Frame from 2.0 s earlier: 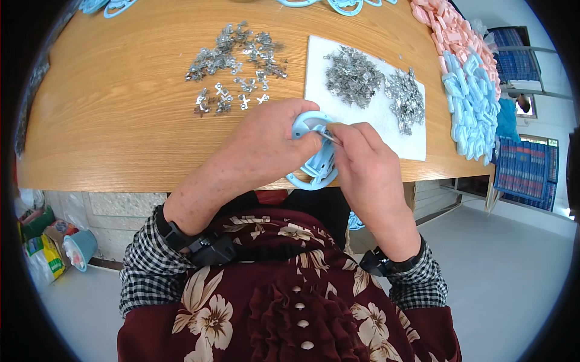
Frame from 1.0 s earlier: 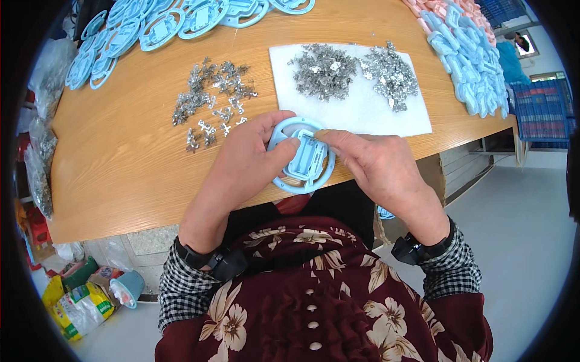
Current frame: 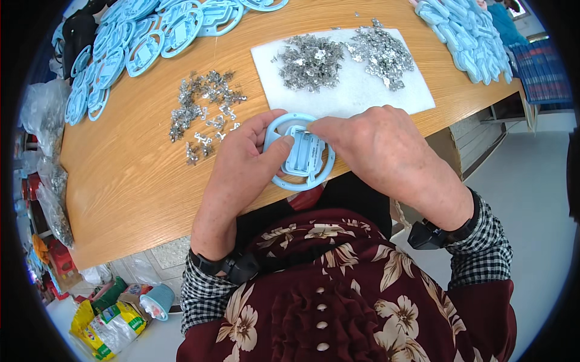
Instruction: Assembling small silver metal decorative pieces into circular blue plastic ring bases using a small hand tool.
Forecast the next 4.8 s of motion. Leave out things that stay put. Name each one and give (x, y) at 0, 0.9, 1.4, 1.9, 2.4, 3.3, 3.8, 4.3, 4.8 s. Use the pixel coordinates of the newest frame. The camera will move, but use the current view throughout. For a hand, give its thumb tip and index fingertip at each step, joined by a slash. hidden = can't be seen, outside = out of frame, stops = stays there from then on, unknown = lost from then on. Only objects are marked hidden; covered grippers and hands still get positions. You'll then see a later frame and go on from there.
blue plastic ring base: hidden (303, 150) (311, 158) (287, 155) (288, 158) (283, 157) (283, 156) (288, 157) (338, 139)
small screwdriver: (308, 132) (347, 118) (340, 120) (315, 145) (320, 147) (317, 145) (329, 139) (318, 140) (378, 126)
right hand: (342, 141)/(330, 135) (335, 129)/(340, 126) (348, 126)/(344, 142) (324, 149)/(326, 158) (328, 144)/(324, 170) (326, 141)/(322, 173) (338, 134)/(336, 162) (326, 140)/(345, 155) (353, 168)/(355, 124)

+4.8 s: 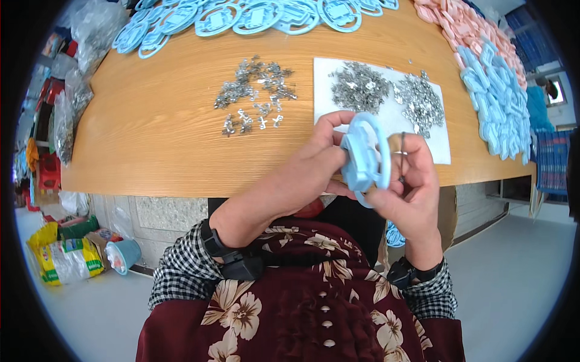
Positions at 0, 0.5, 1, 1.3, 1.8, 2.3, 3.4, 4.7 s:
blue plastic ring base: (365, 159) (286, 180) (277, 177) (298, 176) (312, 163) (313, 157) (315, 156) (320, 153)
small screwdriver: (402, 157) (323, 108) (312, 124) (336, 127) (359, 118) (356, 125) hidden hidden
small silver metal piece: hidden hidden (286, 129) (311, 129) (328, 134) (325, 122) hidden hidden
left hand: (350, 145)/(356, 123) (277, 148)/(297, 146) (273, 135)/(284, 147) (305, 132)/(308, 148) (321, 129)/(317, 133) (313, 122)/(313, 123) (300, 129)/(311, 126) (299, 124)/(312, 120)
right hand: (373, 184)/(384, 150) (314, 128)/(316, 128) (297, 138)/(304, 130) (322, 145)/(328, 136) (336, 137)/(343, 135) (334, 132)/(337, 132) (341, 162)/(332, 135) (356, 159)/(342, 138)

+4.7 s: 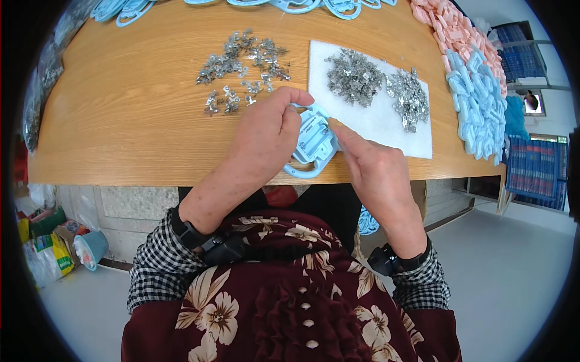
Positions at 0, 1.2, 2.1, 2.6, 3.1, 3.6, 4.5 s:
blue plastic ring base: (310, 139) (331, 156) (315, 142) (305, 135) (326, 139) (316, 145) (317, 148)
small screwdriver: hidden (362, 121) (330, 132) (321, 139) (394, 136) (389, 135) (347, 140)
left hand: (291, 107)/(303, 104) (323, 138)/(340, 113) (334, 124)/(342, 112) (324, 111)/(332, 103) (341, 97)/(365, 123) (332, 114)/(346, 113) (319, 140)/(317, 112)
right hand: (349, 149)/(337, 126) (358, 132)/(350, 143) (336, 140)/(339, 144) (327, 147)/(336, 145) (394, 150)/(386, 134) (389, 149)/(384, 138) (348, 151)/(348, 136)

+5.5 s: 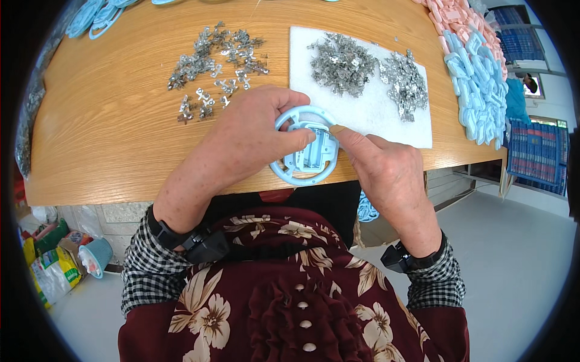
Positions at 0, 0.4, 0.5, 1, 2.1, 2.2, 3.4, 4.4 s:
blue plastic ring base: (305, 147) (305, 147) (304, 147) (305, 146) (288, 127) (288, 130) (296, 146) hidden
left hand: (303, 136)/(298, 105) (303, 140)/(299, 109) (303, 140)/(301, 109) (304, 139)/(300, 107) (295, 100)/(321, 91) (296, 102)/(322, 91) (311, 102)/(351, 96) outside
right hand: (357, 154)/(342, 133) (355, 156)/(344, 139) (354, 152)/(341, 138) (351, 149)/(339, 136) (337, 145)/(329, 117) (337, 144)/(330, 117) (373, 149)/(373, 120) (442, 196)/(438, 192)

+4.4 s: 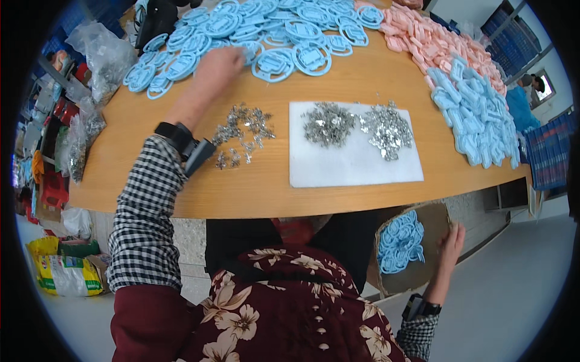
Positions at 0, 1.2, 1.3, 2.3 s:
blue plastic ring base: (245, 52) (287, 192) stops
left hand: (245, 61)/(243, 54) (284, 170)/(297, 165) (285, 171)/(297, 166) (280, 161)/(284, 146)
right hand: (455, 229)/(452, 226) (291, 140)/(294, 132) (287, 139)/(290, 133) (299, 140)/(301, 135)

